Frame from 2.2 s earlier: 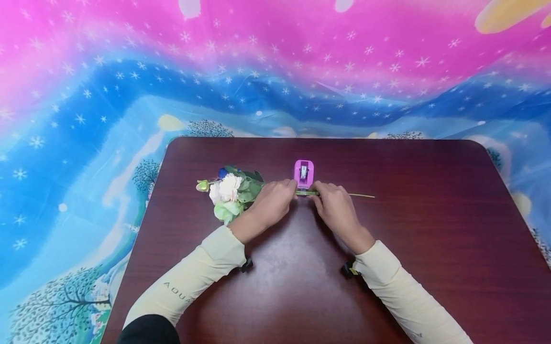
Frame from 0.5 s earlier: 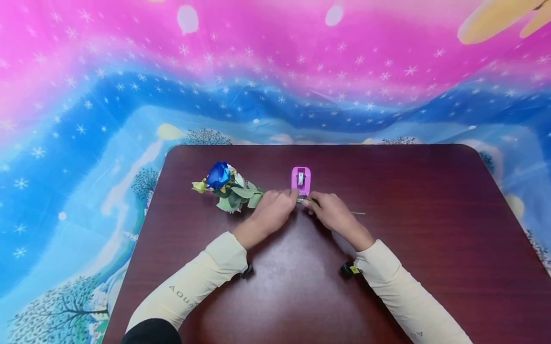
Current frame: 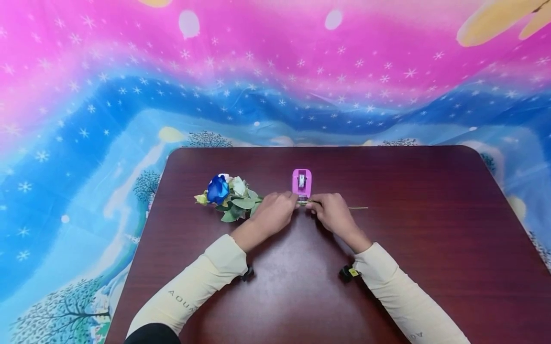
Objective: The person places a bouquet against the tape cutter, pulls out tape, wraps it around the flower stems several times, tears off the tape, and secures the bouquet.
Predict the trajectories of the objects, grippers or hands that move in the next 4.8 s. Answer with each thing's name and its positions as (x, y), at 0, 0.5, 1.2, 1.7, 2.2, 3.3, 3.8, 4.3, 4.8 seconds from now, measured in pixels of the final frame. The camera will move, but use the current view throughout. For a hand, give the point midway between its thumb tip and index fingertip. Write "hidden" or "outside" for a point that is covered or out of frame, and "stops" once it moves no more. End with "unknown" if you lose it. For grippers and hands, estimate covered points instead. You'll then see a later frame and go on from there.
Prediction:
bouquet of artificial flowers: (257, 201) (258, 205) (258, 204) (258, 203) (258, 204) (255, 212) (254, 217) (257, 215) (255, 219)
left hand: (296, 204) (295, 202) (295, 200) (297, 201) (298, 206) (300, 215) (302, 220) (304, 211) (300, 214)
right hand: (310, 205) (310, 204) (309, 204) (309, 205) (308, 206) (306, 214) (306, 223) (313, 210) (314, 211)

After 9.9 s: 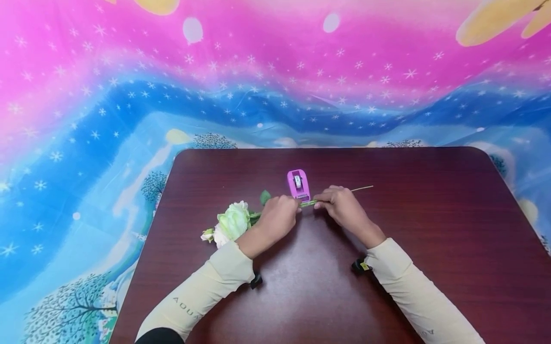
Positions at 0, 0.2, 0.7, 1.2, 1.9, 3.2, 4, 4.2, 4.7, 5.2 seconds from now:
bouquet of artificial flowers: (258, 217) (257, 215) (256, 208) (256, 211) (257, 213) (257, 211) (256, 212) (255, 214) (254, 217) (251, 204)
right hand: (316, 202) (315, 203) (316, 202) (318, 198) (313, 203) stops

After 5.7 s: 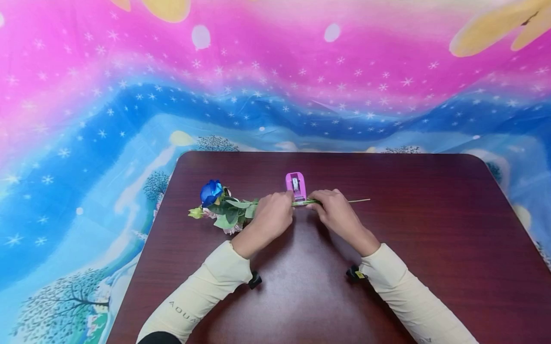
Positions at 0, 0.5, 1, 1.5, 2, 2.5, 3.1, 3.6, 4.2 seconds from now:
bouquet of artificial flowers: (251, 206) (251, 212) stops

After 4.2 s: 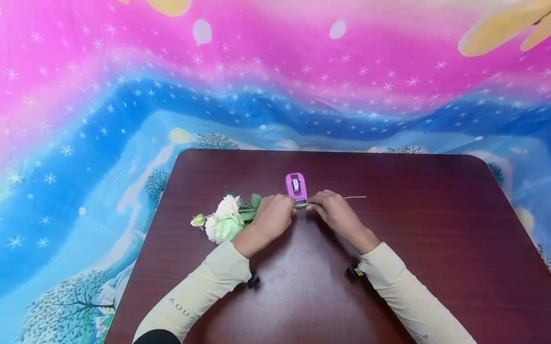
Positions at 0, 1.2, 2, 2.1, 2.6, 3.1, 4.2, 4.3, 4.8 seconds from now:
bouquet of artificial flowers: (252, 214) (252, 211) (254, 212) (254, 212) (255, 212) (256, 210) (262, 175) (264, 172) (277, 169)
left hand: (295, 211) (294, 214) (295, 213) (295, 214) (296, 215) (295, 216) (298, 199) (299, 198) (309, 201)
right hand: (309, 205) (307, 203) (309, 206) (308, 205) (307, 208) (305, 211) (306, 212) (306, 214) (312, 217)

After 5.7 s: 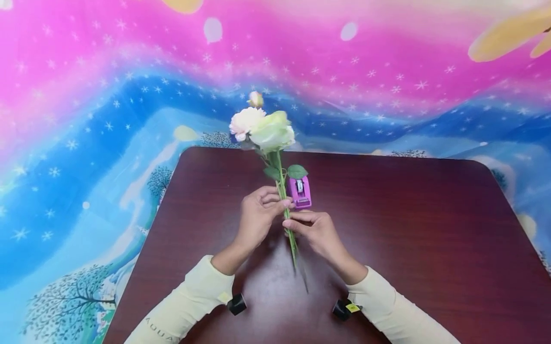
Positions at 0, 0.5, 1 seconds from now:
bouquet of artificial flowers: (277, 170) (269, 177) (257, 191)
left hand: (291, 197) (277, 196) (264, 207)
right hand: (288, 220) (275, 219) (261, 226)

